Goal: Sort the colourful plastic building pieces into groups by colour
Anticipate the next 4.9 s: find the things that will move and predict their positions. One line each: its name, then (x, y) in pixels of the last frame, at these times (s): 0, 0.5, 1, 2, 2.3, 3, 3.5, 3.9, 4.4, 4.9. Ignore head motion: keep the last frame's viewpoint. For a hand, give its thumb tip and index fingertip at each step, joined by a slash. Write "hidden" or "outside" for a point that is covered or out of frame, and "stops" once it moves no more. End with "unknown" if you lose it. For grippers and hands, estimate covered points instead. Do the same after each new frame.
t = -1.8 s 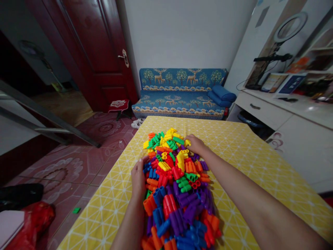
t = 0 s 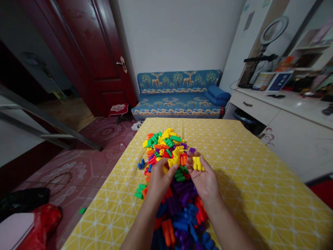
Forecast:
yellow building pieces: (198, 164) (180, 166) (201, 157) (197, 132) stops
yellow building pieces: hidden hidden hidden hidden hidden (178, 150) (183, 156) (179, 153) (181, 163) (177, 173)
left hand: (178, 165)/(175, 166) (178, 170)/(176, 150) (140, 155)/(143, 151) (140, 159)/(143, 158) (140, 159)/(143, 158) (140, 159)/(144, 158) (141, 159)/(144, 158) (140, 158)/(144, 157) (179, 169)/(178, 159) (167, 163)/(170, 158)
right hand: (201, 155)/(198, 153) (174, 170)/(179, 156) (199, 156)/(202, 151) (192, 133)/(198, 125) (191, 140)/(191, 137) (178, 154)/(177, 149) (183, 154)/(182, 151) (179, 156)/(180, 152) (186, 162)/(187, 158) (178, 172)/(177, 169)

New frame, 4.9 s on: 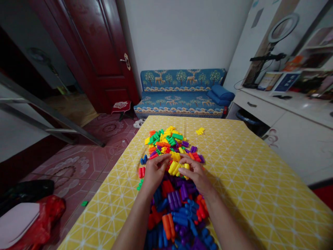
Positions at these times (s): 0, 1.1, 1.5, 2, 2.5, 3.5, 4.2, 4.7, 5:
yellow building pieces: (179, 169) (213, 155) (212, 155) (205, 152) (190, 123) (193, 129) stops
left hand: (169, 160)/(172, 155) (150, 156)/(150, 154) stops
right hand: (180, 168)/(179, 166) (215, 152)/(216, 156) (212, 157)/(217, 154) (206, 153)/(201, 148) (189, 126)/(189, 123) (191, 162)/(185, 151) (196, 154)/(196, 153) (169, 158)/(166, 146) (168, 157)/(164, 149)

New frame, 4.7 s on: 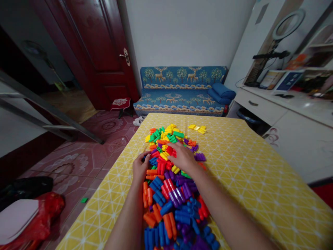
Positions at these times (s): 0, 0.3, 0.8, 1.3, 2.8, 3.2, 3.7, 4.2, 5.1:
bunch of purple building pieces: (200, 157) (200, 157) (196, 155) (192, 154) (216, 160) (235, 170) (228, 170) (229, 156) (219, 130)
purple building piece: hidden hidden hidden hidden (214, 168) (222, 181) stops
right hand: (170, 156)/(167, 144) (169, 155)/(165, 147) (188, 151)/(185, 147) (190, 160)/(186, 148) (211, 157)/(210, 153) (239, 171)/(242, 163) (228, 177)/(227, 164) (228, 159)/(225, 152) (217, 132)/(220, 126)

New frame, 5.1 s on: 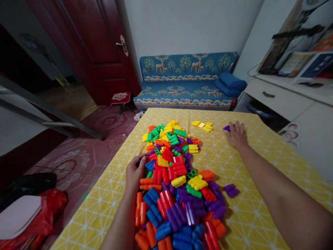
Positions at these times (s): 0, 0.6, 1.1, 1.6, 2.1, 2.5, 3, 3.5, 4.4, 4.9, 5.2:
purple building piece: (232, 190) (232, 190) (243, 145) (240, 141) (238, 136) stops
orange building piece: (207, 175) (207, 175) (207, 175) (207, 175) (207, 175) (206, 176) (206, 176) (216, 163) (195, 143) hidden hidden
yellow building piece: hidden hidden hidden hidden hidden hidden hidden (193, 149) (193, 149) (187, 168) (221, 192)
right hand: (225, 130)/(229, 123) (235, 182)/(234, 162) (241, 147)/(239, 138) (226, 132)/(241, 127) (213, 159)/(222, 151) (201, 169)/(197, 158) (199, 178)/(193, 167) (211, 166)/(212, 152) (190, 150)/(192, 135) (184, 173)/(174, 151) (213, 196)/(211, 166)

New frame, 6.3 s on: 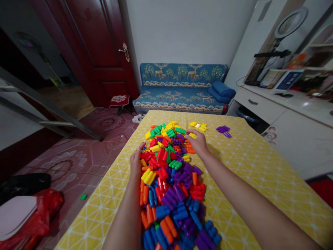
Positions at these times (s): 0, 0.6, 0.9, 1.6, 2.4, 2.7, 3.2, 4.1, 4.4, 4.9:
yellow building piece: (193, 135) (189, 134) (204, 141) (205, 140) (196, 130) stops
yellow building piece: hidden hidden (211, 144) (227, 147) (227, 147) (224, 142) (218, 136) (209, 127) stops
left hand: (140, 146)/(145, 144) (141, 146)/(147, 143) (142, 146)/(147, 143) (142, 147)/(147, 144) (142, 147)/(146, 144) (143, 147)/(146, 144) (143, 147)/(146, 144) (142, 146)/(146, 144) (137, 145)/(146, 144) (209, 200)/(209, 180)
right hand: (186, 137)/(184, 133) (187, 135)/(188, 134) (206, 136)/(207, 137) (205, 143)/(205, 140) (199, 134)/(196, 132) (211, 138)/(209, 135) (217, 137)/(217, 134) (215, 165)/(212, 161) (214, 172)/(210, 170) (215, 172)/(211, 169)

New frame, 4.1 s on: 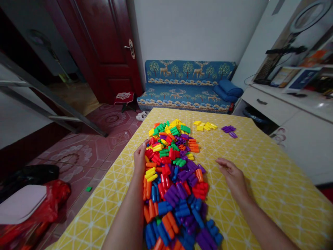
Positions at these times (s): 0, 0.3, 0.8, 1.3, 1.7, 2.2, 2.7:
purple building piece: (206, 240) (206, 240) (206, 240) (197, 196) (191, 171) (186, 148) (186, 146)
left hand: (146, 143)/(150, 141) (141, 141)/(150, 141) (212, 200)/(212, 180) (205, 199)/(207, 180) (192, 158)/(196, 145) (190, 155)/(191, 140) (194, 169)/(198, 161)
right hand: (219, 165)/(216, 161) (218, 173)/(214, 170) stops

